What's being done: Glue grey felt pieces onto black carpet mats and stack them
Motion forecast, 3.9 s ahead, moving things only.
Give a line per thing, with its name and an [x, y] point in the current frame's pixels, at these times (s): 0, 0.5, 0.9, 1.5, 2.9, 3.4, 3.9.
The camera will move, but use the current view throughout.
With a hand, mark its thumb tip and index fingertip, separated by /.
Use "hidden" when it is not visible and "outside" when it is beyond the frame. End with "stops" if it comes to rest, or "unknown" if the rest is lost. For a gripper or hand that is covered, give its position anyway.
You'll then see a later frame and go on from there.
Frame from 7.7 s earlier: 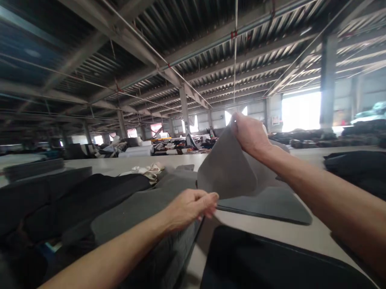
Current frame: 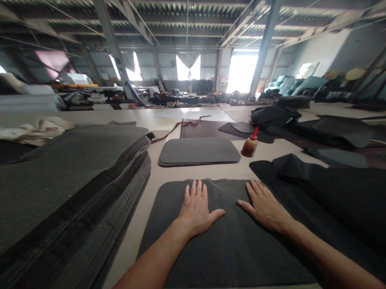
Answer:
left hand: [224, 210]/[204, 186] [223, 213]/[216, 191] [224, 212]/[215, 189] [224, 213]/[218, 192] [224, 211]/[213, 189] [223, 211]/[213, 190] [220, 211]/[214, 192]
right hand: [238, 201]/[248, 185] [220, 196]/[216, 188] [219, 188]/[213, 186] [216, 181]/[213, 182] [220, 191]/[212, 187] [222, 189]/[221, 180] [223, 179]/[217, 177]

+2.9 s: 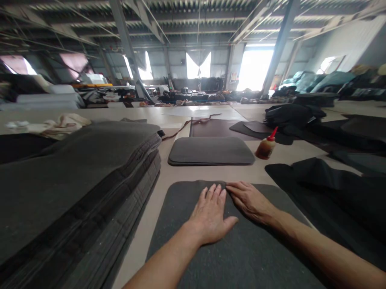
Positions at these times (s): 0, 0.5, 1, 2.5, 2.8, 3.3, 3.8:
left hand: [238, 218]/[225, 191] [237, 217]/[225, 192] [234, 217]/[226, 195] [193, 246]/[185, 215] [195, 246]/[186, 215] [196, 245]/[186, 215] [187, 252]/[178, 219]
right hand: [233, 195]/[224, 190] [235, 192]/[233, 182] [235, 181]/[229, 179] [226, 207]/[220, 187] [235, 191]/[233, 179] [223, 216]/[223, 192] [284, 252]/[281, 217]

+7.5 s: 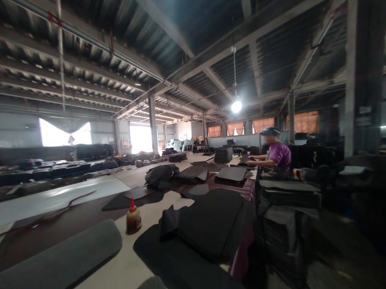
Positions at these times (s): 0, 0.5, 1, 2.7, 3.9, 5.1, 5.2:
grey felt piece: [152, 284] [152, 284] outside outside outside stops
long black fabric piece: [172, 229] [172, 229] [172, 229] [172, 229] [172, 229] [187, 245] [187, 250]

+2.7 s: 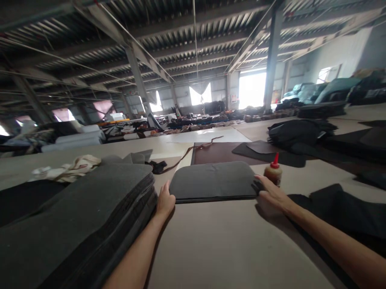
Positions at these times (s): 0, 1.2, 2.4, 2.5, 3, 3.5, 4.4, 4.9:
long black fabric piece: [335, 207] [335, 207] outside outside outside outside outside outside
left hand: [175, 189]/[172, 182] [211, 260]/[205, 232] [217, 263]/[215, 246] [217, 265]/[216, 248] [217, 264]/[216, 249] [217, 265]/[216, 249] [218, 265]/[215, 248] [216, 263]/[214, 246]
right hand: [260, 192]/[252, 178] outside [383, 207]/[360, 203] outside/[378, 225] outside outside outside/[350, 257] [324, 254]/[323, 225]

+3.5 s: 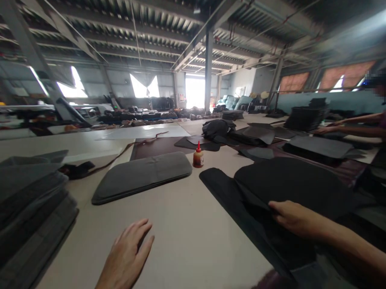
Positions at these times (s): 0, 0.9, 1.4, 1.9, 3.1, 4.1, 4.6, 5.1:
black carpet mat: [288, 183] [288, 183] [288, 183] [288, 183] [288, 183] [288, 183] [294, 176] [193, 229]
long black fabric piece: [259, 210] [245, 210] stops
left hand: [150, 236]/[151, 226] [151, 235]/[151, 225] [150, 236]/[150, 225] [150, 236]/[151, 226] [151, 237]/[151, 226] [152, 238]/[151, 226] [152, 237]/[152, 227] [106, 244]/[135, 234]
right hand: [278, 213]/[271, 213] [228, 212]/[226, 193] [216, 196]/[220, 182] [263, 189]/[263, 183] [269, 205]/[266, 191] [291, 217]/[274, 197] [291, 193]/[283, 188] [179, 274]/[156, 241]

